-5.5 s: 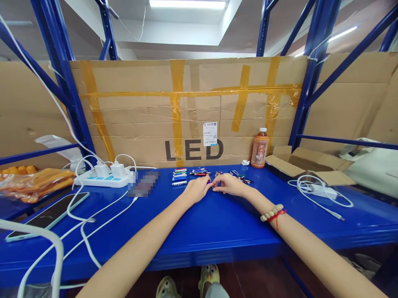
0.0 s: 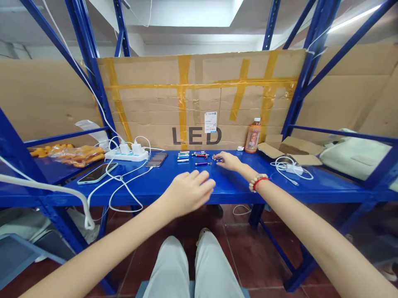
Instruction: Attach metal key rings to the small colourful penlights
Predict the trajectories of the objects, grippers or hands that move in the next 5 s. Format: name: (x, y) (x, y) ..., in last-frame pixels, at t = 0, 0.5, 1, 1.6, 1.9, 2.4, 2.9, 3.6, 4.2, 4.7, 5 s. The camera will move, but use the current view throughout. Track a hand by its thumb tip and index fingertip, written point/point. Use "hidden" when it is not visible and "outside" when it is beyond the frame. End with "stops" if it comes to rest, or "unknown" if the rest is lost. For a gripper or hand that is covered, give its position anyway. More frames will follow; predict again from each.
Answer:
purple penlight: (201, 164) (201, 160) (201, 157) (202, 159) (200, 159) (198, 154) stops
left hand: (210, 190)/(210, 188) (202, 163)/(202, 162) (200, 159)/(200, 156) (200, 162)/(202, 161) (199, 162)/(202, 161) (197, 160)/(200, 158) (199, 159)/(201, 157) (199, 158)/(201, 156) stops
right hand: (217, 163)/(214, 159) (205, 161)/(205, 161) (205, 160)/(205, 160) (207, 163)/(208, 162) (205, 162)/(204, 161) (201, 159)/(199, 155) (200, 153)/(201, 148) (201, 148)/(200, 145) (204, 154)/(205, 154) (204, 161)/(205, 161) (204, 161)/(204, 161)

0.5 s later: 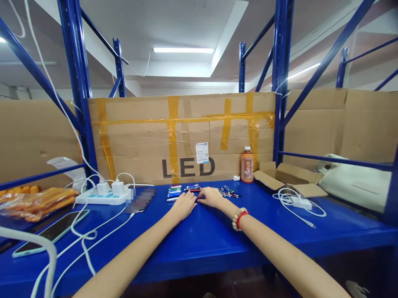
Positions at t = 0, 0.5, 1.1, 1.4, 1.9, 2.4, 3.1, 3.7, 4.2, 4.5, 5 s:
purple penlight: (195, 203) (194, 196) (196, 199) (194, 199) (190, 193) stops
left hand: (197, 203)/(196, 201) (194, 197)/(194, 193) (194, 201)/(196, 200) (192, 201)/(196, 199) (190, 199)/(194, 196) (193, 198)/(195, 195) (193, 196)/(194, 193) stops
right hand: (199, 200)/(199, 200) (200, 198)/(200, 197) (202, 202)/(203, 200) (200, 201)/(199, 199) (195, 197)/(192, 192) (194, 191)/(194, 183) (194, 185)/(192, 181) (198, 191)/(200, 191) (198, 199)/(199, 199) (198, 200)/(199, 199) (197, 202)/(196, 202)

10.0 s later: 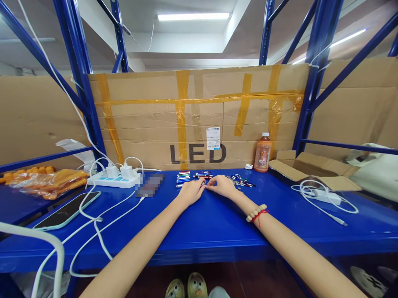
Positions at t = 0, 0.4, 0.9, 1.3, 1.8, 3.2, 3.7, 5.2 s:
right hand: (207, 186)/(208, 188) (207, 186)/(207, 186) (206, 186)/(205, 187) (206, 186)/(206, 187) (206, 186)/(206, 186) (207, 186)/(208, 188) (211, 185)/(212, 186) (209, 178)/(211, 181)

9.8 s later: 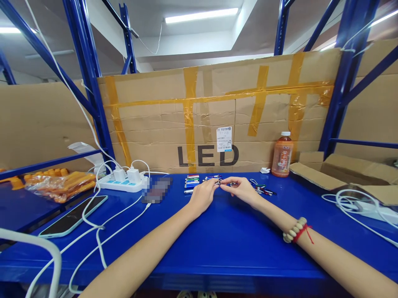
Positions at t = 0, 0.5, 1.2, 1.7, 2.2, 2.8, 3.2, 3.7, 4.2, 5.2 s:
purple penlight: (218, 183) (219, 184) (223, 190) (222, 189) (220, 189) (220, 186) (219, 187) (220, 185) (219, 184) (223, 192)
small metal key ring: (221, 184) (221, 185) (225, 191) hidden hidden (222, 187) (221, 188) (222, 186) (221, 185) (226, 192)
left hand: (217, 185)/(219, 182) (219, 187)/(222, 183) (221, 192)/(222, 194) (221, 192)/(224, 190) (220, 191)/(222, 189) (220, 190)/(223, 183) (220, 189)/(222, 185) (219, 188)/(223, 184) (217, 188)/(221, 185) (221, 195)/(222, 197)
right hand: (220, 186)/(220, 184) (221, 186)/(223, 187) (223, 192)/(227, 193) (222, 191)/(228, 193) (222, 189)/(226, 192) (222, 189)/(221, 189) (221, 188)/(221, 190) (221, 186)/(222, 190) (222, 187)/(220, 185) (224, 194)/(230, 196)

